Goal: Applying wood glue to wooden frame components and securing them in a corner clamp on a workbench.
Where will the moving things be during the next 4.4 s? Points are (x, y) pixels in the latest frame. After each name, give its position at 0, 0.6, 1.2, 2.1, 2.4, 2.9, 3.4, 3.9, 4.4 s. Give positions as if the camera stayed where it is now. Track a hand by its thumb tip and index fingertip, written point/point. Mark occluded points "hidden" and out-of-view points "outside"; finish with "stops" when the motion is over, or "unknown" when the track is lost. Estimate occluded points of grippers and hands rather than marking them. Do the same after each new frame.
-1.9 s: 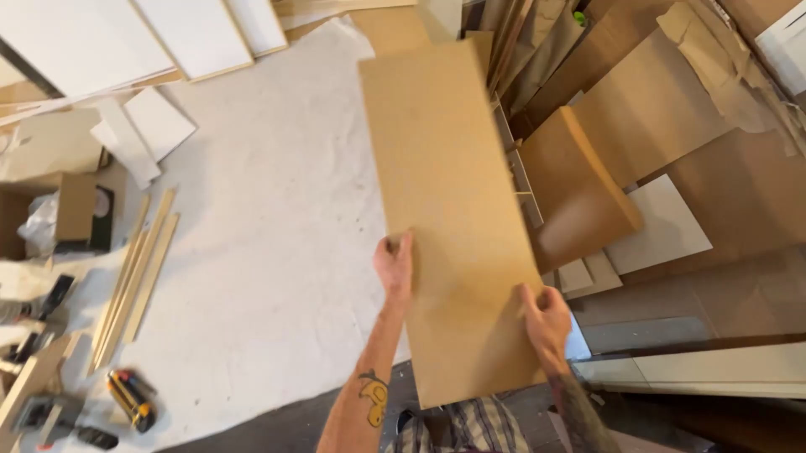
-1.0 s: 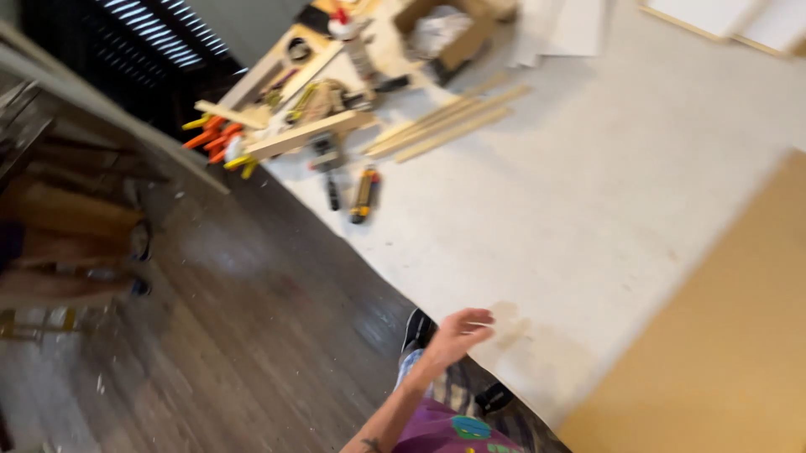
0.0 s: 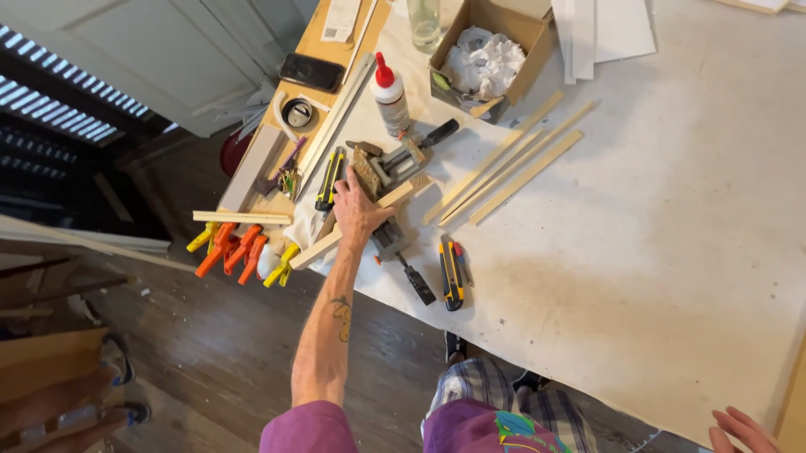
metal corner clamp: (393, 201) (590, 261) outside outside outside outside outside outside outside
thick pine batten: (359, 224) (554, 265) outside outside outside outside outside stops
paint-stained triangular block: (365, 170) (586, 217) outside outside outside outside stops
left hand: (395, 207)/(346, 165) (588, 283)/(578, 195) outside outside outside outside outside outside outside

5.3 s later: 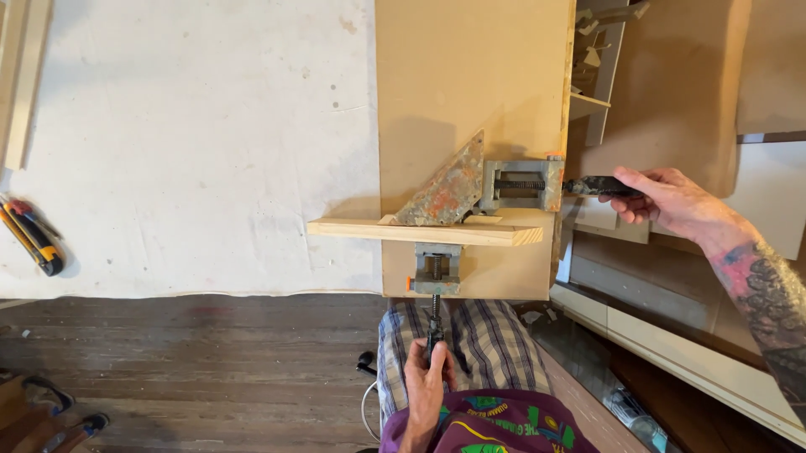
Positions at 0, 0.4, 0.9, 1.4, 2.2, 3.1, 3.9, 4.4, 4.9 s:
paint-stained triangular block: (450, 193) (450, 193) (450, 193) (450, 193) (450, 193) (454, 175) (455, 177) (446, 194) (443, 186)
left hand: (441, 345)/(439, 350) (436, 347)/(434, 351) (433, 346)/(443, 355) (433, 344)/(445, 353) (469, 238)/(431, 202) (475, 198)/(438, 154) (475, 204)/(439, 153) (418, 246)/(394, 221) (427, 227)/(417, 172)
right hand: (614, 172)/(607, 200) (613, 204)/(613, 185) (606, 178)/(610, 203) (611, 167)/(610, 209) (618, 198)/(625, 177) (637, 143)/(611, 193) (620, 165)/(612, 193) (620, 231)/(643, 213) (435, 329)/(416, 356)

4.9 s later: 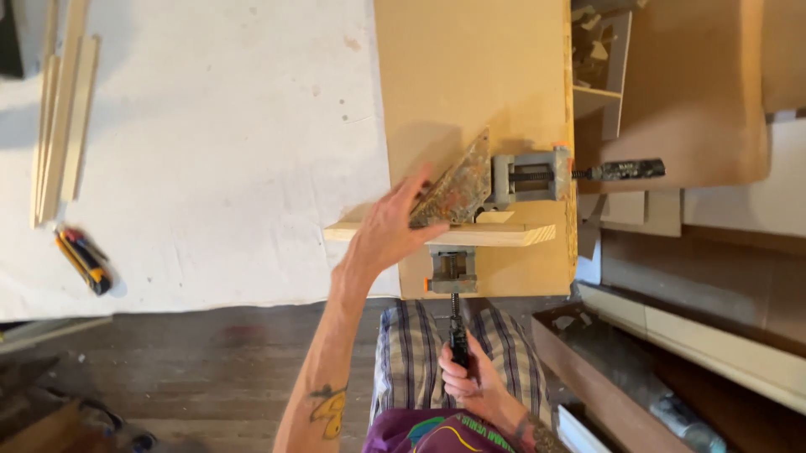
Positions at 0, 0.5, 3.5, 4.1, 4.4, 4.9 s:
metal corner clamp: (489, 214) (487, 213) (388, 252) stops
thick pine batten: (441, 234) (430, 232) (374, 244) stops
paint-stained triangular block: (460, 189) (328, 89) stops
long pine frame strip: (63, 107) (63, 107) (158, 95) (214, 145) (233, 135) (233, 135)
thin pine strip: (81, 118) (81, 118) hidden (232, 122) (253, 135) (253, 135)
left hand: (447, 229)/(434, 177) (413, 241)/(423, 227) (171, 132)/(137, 106) (121, 195)/(106, 173) outside outside
right hand: (463, 334)/(446, 361) (468, 337)/(449, 357) (372, 306)/(365, 292) (185, 247)/(209, 201) (184, 248)/(181, 222) outside

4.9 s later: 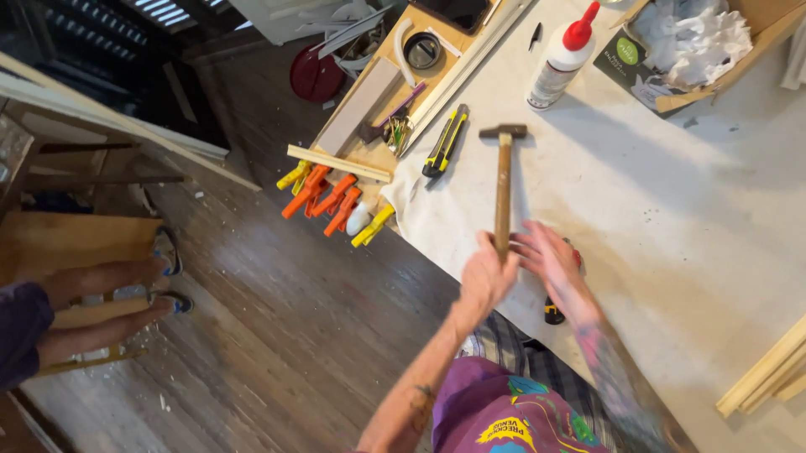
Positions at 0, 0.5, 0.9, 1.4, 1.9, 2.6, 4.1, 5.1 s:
wooden-handled hammer: (504, 195) (557, 270) (574, 309) (629, 388) outside outside outside outside
lime-yellow and black utility knife: (446, 141) (446, 141) (454, 102) (452, 120) stops
orange and black utility knife: (554, 302) (554, 302) (554, 302) (554, 302) (554, 302) (566, 283) hidden (465, 220)
white glue bottle with red nozzle: (562, 63) (562, 63) (562, 63) (562, 63) (562, 63) (562, 63) (563, 59) (679, 318)
small red glue cap: (593, 8) (593, 8) (593, 8) (593, 8) (593, 8) (593, 8) (593, 8) (800, 343)
left hand: (518, 256)/(499, 245) (456, 162)/(441, 139) (443, 127)/(441, 105) (428, 167)/(424, 174) (638, 357)/(644, 359) (595, 318)/(574, 291) (589, 93)/(525, 43) (694, 353)/(713, 301)
right hand: (532, 222)/(523, 222) (539, 288)/(541, 293) (556, 335)/(556, 341) (605, 413)/(606, 414) outside outside (791, 434)/(801, 423) outside

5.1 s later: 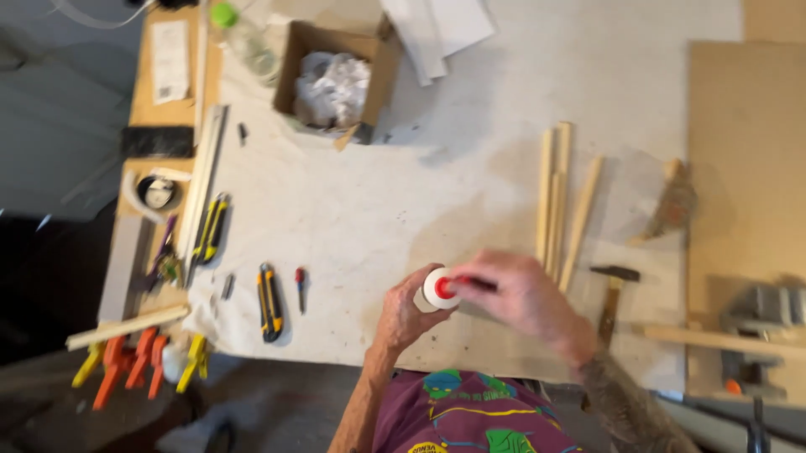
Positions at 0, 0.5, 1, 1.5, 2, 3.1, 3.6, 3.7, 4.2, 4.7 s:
long pine frame strip: (554, 201) (554, 201) (554, 201) (554, 223) (591, 278) (732, 367) (711, 375) (711, 379) (682, 361) (664, 319)
short pine frame strip: hidden hidden hidden hidden (597, 246) outside (790, 383) (782, 381) (768, 367) (728, 336)
white glue bottle with red nozzle: (440, 289) (414, 299) (444, 290) (444, 282) stops
small red glue cap: (461, 279) (404, 249) (367, 229) stops
left hand: (454, 313)/(441, 266) (427, 316)/(405, 272) (462, 308)/(448, 261) (433, 354)/(427, 346) (609, 297)/(578, 264) (752, 452)/outside (706, 437)/(718, 444) (712, 452)/outside (760, 398)/(766, 338) (729, 374)/(716, 319)
right hand: (451, 291)/(445, 276) (362, 233)/(354, 230) (576, 232)/(589, 226) (541, 232)/(551, 231) (593, 311)/(600, 285) outside outside/(802, 340) (801, 346)/(794, 333) (767, 356)/(769, 343) (657, 405)/(679, 377)

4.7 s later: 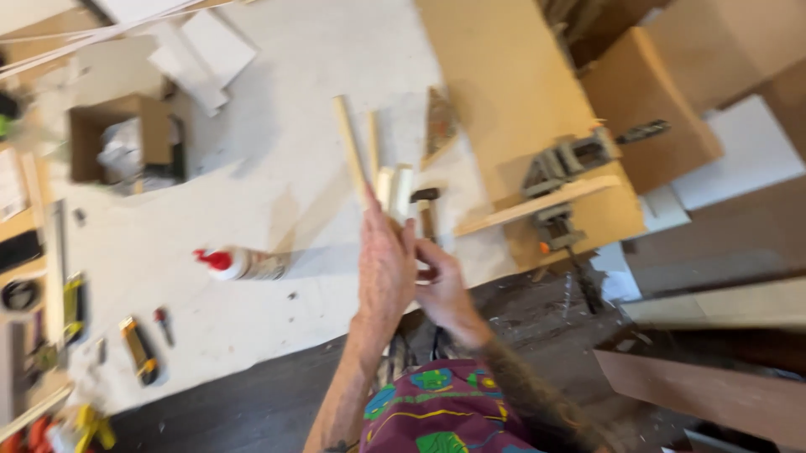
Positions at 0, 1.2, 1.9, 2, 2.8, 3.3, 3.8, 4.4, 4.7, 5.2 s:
long pine frame strip: (385, 208) (337, 331) (324, 362) (320, 362) (300, 367) (294, 368) (294, 366) (290, 366) (276, 380) (223, 436)
short pine frame strip: (403, 195) (364, 314) (349, 353) (346, 353) (326, 358) (319, 357) (319, 356) (318, 357) (306, 373) (252, 415)
left hand: (410, 224)/(365, 183) (395, 283)/(366, 235) (383, 332)/(364, 304) (379, 334)/(359, 307) (357, 338)/(329, 314) (352, 337)/(320, 317) (353, 336)/(320, 315) (353, 335)/(321, 312) (348, 353)/(314, 322) (289, 368)/(263, 353)
right hand: (396, 277)/(402, 247) (385, 261)/(390, 251) (364, 306)/(370, 291) (362, 309)/(370, 293) (339, 313)/(353, 301) (335, 313)/(349, 306) (333, 312)/(345, 302) (339, 316)/(338, 290) (344, 334)/(321, 297) (291, 353)/(276, 319)

